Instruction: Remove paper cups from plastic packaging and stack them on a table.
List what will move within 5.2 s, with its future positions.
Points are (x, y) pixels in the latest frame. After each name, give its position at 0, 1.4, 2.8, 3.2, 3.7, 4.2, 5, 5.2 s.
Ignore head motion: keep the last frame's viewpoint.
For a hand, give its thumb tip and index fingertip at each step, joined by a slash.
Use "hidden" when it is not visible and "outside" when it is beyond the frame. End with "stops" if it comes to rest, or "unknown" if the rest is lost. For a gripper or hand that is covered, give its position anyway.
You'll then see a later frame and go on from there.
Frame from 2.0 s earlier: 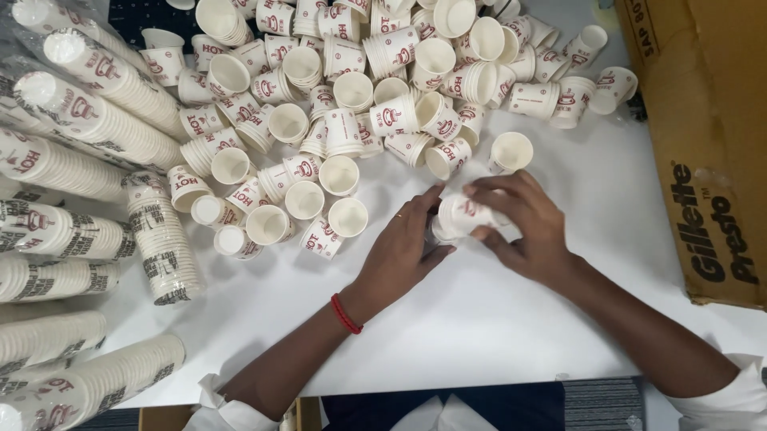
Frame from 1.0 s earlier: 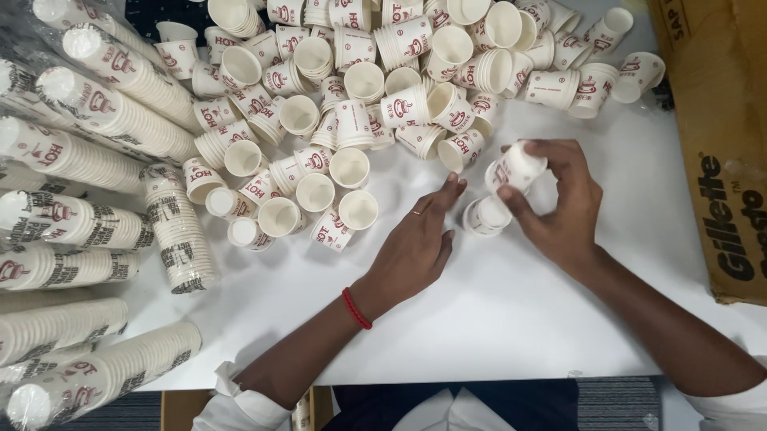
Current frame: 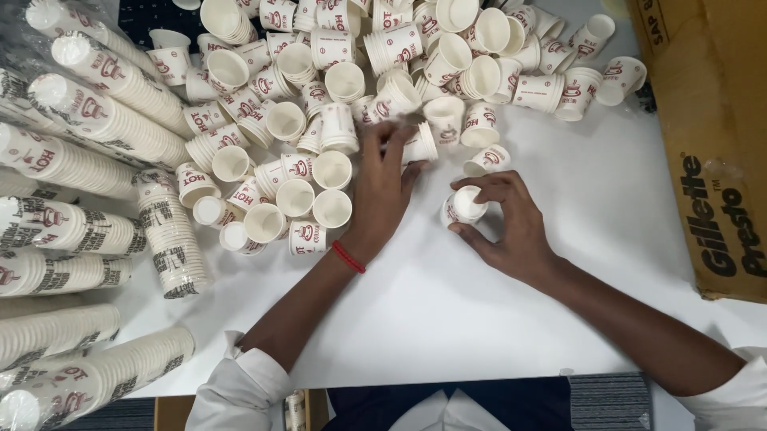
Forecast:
tall stack of paper cups: (459, 211) (456, 202) (453, 204) (450, 203) (457, 195) stops
short stack of paper cups: (416, 144) (392, 156) (414, 172) (407, 177) (458, 191) hidden hidden hidden
white paper cup with red print: (487, 163) (483, 155) (455, 200) (452, 199) hidden hidden hidden hidden
white paper cup with red print: (332, 210) (332, 210) (332, 210) (332, 210) (332, 210) (332, 210) (381, 205) (392, 189)
white paper cup with red print: (295, 198) (295, 198) (295, 198) (295, 198) (295, 198) (295, 198) (350, 185) (361, 178)
white paper cup with red print: (264, 223) (264, 223) (264, 223) (264, 223) (264, 223) (264, 223) (321, 193) (329, 205)
few nested paper cups: (332, 170) (332, 170) (332, 170) (332, 170) (332, 170) (332, 170) (392, 161) (402, 153)
left hand: (423, 164)/(410, 126) (407, 179)/(396, 136) (431, 185)/(412, 148) (427, 200)/(391, 147) (467, 221)/(451, 165) (378, 231)/(372, 198) (375, 228)/(376, 204) (382, 210)/(376, 190)
right hand: (455, 224)/(482, 197) (485, 181)/(495, 142) (451, 223)/(466, 177) (448, 225)/(465, 175) (458, 219)/(481, 153) (457, 223)/(474, 156) (444, 218)/(463, 152) (463, 221)/(492, 174)

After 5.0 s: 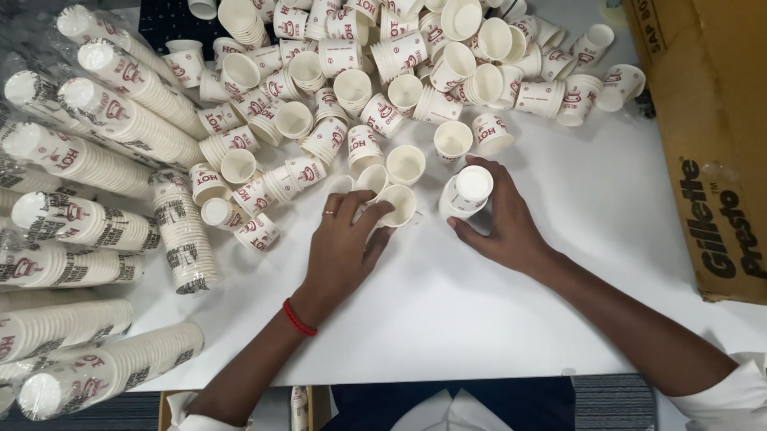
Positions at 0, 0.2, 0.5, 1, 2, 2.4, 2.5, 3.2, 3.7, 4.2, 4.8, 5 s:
white paper cup with red print: (394, 206) (406, 190) (434, 258) (504, 198) (470, 189) hidden hidden hidden hidden hidden hidden hidden
white paper cup with red print: (372, 182) (382, 175) (389, 193) (399, 221) (393, 229) (396, 231) (396, 231) (481, 242) (468, 192) hidden hidden hidden
white paper cup with red print: (342, 190) (349, 202) (361, 220) (380, 250) (376, 260) (375, 262) (375, 262) (392, 261) (406, 238) (470, 193) hidden hidden
white paper cup with red print: hidden hidden hidden (413, 251) (440, 276) (480, 188) (473, 193) (471, 188) hidden hidden hidden hidden
few nested paper cups: (491, 134) (491, 134) (491, 134) (491, 134) (491, 134) (491, 134) (491, 134) (491, 134) (491, 134) (491, 134) (496, 156) (521, 150)
left hand: (386, 229)/(388, 206) (394, 212)/(389, 193) (418, 280)/(423, 257) (379, 229)/(390, 201) (369, 225)/(398, 219) (371, 225)/(399, 225) (371, 225)/(400, 225) (375, 227)/(411, 231) (449, 254)/(417, 200) (468, 235)/(448, 170) (396, 184)/(391, 167) (401, 179)/(385, 178)
right hand: (453, 222)/(474, 159) (472, 225)/(502, 179) (432, 282)/(428, 288) (500, 219)/(531, 215) (451, 297)/(454, 295) (473, 204)/(483, 176) (465, 210)/(477, 182) (463, 266)/(497, 256) (452, 229)/(490, 174) (507, 171)/(497, 131) (495, 169)/(494, 142) (501, 169)/(539, 146)

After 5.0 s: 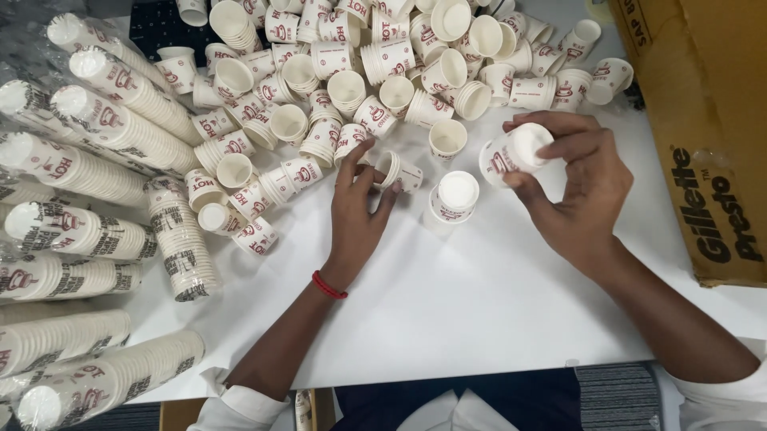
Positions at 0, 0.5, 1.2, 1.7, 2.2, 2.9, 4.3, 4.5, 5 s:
tall stack of paper cups: (452, 201) (445, 203) (444, 204) (445, 206) (446, 208) (443, 198) (446, 181) stops
few nested paper cups: (399, 174) (380, 179) (379, 196) (420, 197) (448, 198) hidden hidden hidden hidden
few nested paper cups: (515, 153) (452, 192) (447, 194) hidden hidden hidden hidden hidden hidden
clear printed plastic sleeve: hidden hidden hidden hidden hidden hidden (62, 44) (48, 64) (64, 159)
left hand: (397, 184)/(381, 184) (376, 179)/(357, 165) (404, 203)/(371, 169) (499, 212)/(509, 144) (472, 230)/(449, 179) (307, 213)/(297, 190) (91, 60)/(82, 55) (80, 87)/(65, 81) (126, 186)/(120, 174)
right hand: (497, 172)/(533, 149) (439, 220)/(472, 166) (427, 236)/(444, 172) (439, 243)/(438, 223) (436, 246)/(435, 198) (429, 237)/(453, 169) (425, 219)/(437, 163) (423, 220)/(437, 167) (424, 222)/(434, 181)

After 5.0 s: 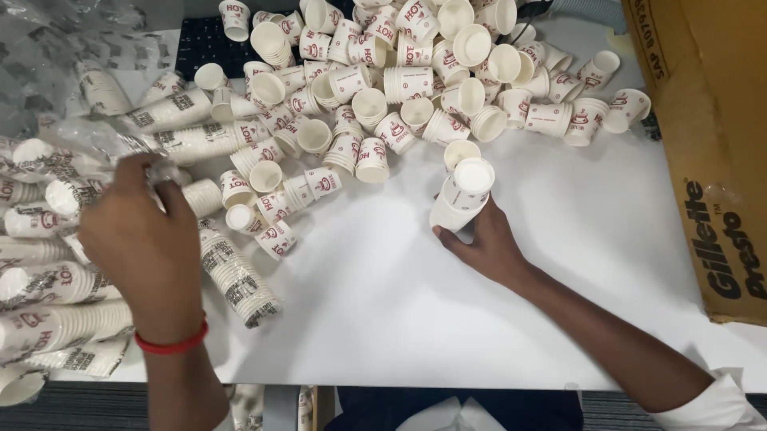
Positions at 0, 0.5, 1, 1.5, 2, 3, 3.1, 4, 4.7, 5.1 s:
clear printed plastic sleeve: (108, 146) (316, 199) (262, 278) (433, 259) (415, 210) (427, 284) (429, 285) (466, 367) (463, 177) (473, 198)
left hand: (160, 175)/(156, 164) (330, 252)/(329, 227) (283, 331)/(276, 313) (408, 309)/(412, 302) (411, 235)/(408, 235) (419, 273)/(420, 265) (436, 294)/(437, 287) (432, 347)/(445, 340) (434, 209)/(437, 194) (424, 242)/(435, 211)
right hand: (437, 230)/(449, 191) (440, 235)/(472, 175) (464, 233)/(506, 176) (462, 305)/(479, 252) (427, 256)/(417, 245) (454, 304)/(461, 295) (439, 308)/(451, 279) (497, 300)/(489, 304) (492, 215)/(486, 202) (484, 247)/(472, 228)

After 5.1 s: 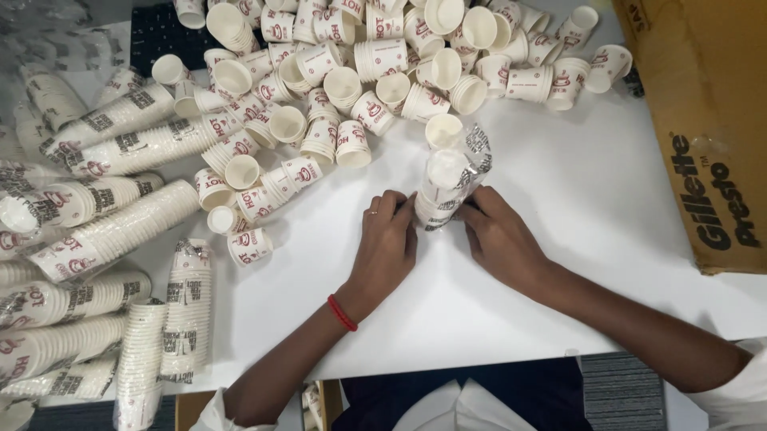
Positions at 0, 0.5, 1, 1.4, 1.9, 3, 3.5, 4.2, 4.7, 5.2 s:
tall stack of paper cups: (441, 189) (424, 179) (438, 214) (453, 232) (440, 230) (370, 321) (179, 276) (134, 345) stops
clear printed plastic sleeve: (453, 177) (424, 176) (439, 214) (456, 228) (441, 228) (371, 321) (179, 276) (134, 345) stops
short stack of paper cups: (291, 177) (291, 177) (291, 177) (291, 177) (291, 177) (291, 177) (291, 177) (291, 177) (291, 177) (359, 205)
few nested paper cups: (352, 144) (352, 144) (352, 144) (352, 144) (352, 144) (352, 144) (352, 144) (352, 144) (352, 144) (397, 193)
left hand: (408, 227)/(415, 194) (413, 259)/(406, 244) (434, 272)/(423, 286) (433, 248)/(413, 259) (441, 235)/(436, 247) (386, 361)/(369, 358) (189, 283)/(156, 277) (149, 331)/(107, 318) (326, 226)/(310, 181) (399, 214)/(379, 175)
right hand: (469, 226)/(454, 208) (453, 244)/(457, 231) (459, 252)/(485, 257) (489, 252)/(489, 242) (476, 243)/(460, 240) (430, 281)/(406, 262) (426, 281)/(414, 257) (436, 270)/(426, 255) (436, 232)/(427, 215) (434, 227)/(429, 189)

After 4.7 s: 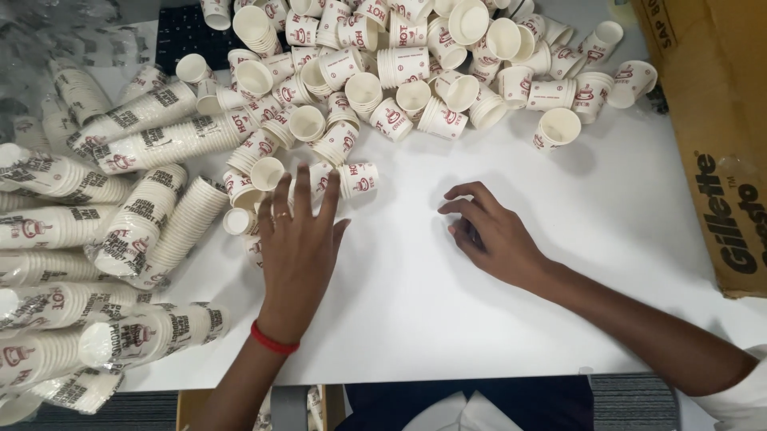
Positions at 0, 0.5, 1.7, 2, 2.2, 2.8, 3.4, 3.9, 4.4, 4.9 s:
short stack of paper cups: (312, 182) (377, 203) (440, 219) stops
few nested paper cups: (357, 180) (414, 193) (443, 212) (443, 217) (445, 215) (448, 216) hidden hidden hidden hidden
few nested paper cups: (488, 108) (488, 108) (488, 108) (488, 108) (478, 99) (478, 154) (446, 212) (446, 212) hidden hidden
white paper cup with red print: (556, 129) (556, 129) (556, 129) (556, 129) (556, 129) (556, 129) (556, 129) (519, 142) (504, 162) (450, 211)
short stack of paper cups: (442, 119) (442, 119) (442, 119) (442, 119) (442, 119) (442, 119) (442, 119) (417, 141) (448, 206) hidden
short stack of paper cups: (334, 142) (334, 142) (334, 142) (334, 142) (334, 142) (334, 142) (334, 142) (334, 142) (334, 142) (360, 148)
left hand: (342, 223)/(329, 177) (414, 215)/(397, 174) (463, 239)/(452, 197) (466, 240)/(451, 198) (465, 240)/(449, 193) (463, 247)/(438, 177) (422, 245)/(434, 180) (408, 160)/(431, 128) (463, 233)/(445, 185) (402, 182)/(383, 136)
right hand: (452, 235)/(443, 217) (450, 229)/(447, 190) (461, 245)/(458, 178) (489, 172)/(471, 126) (468, 146)/(465, 107) (483, 172)/(485, 128) (497, 185)/(495, 156) (524, 166)/(521, 129) (495, 180)/(514, 137) (472, 234)/(463, 197)

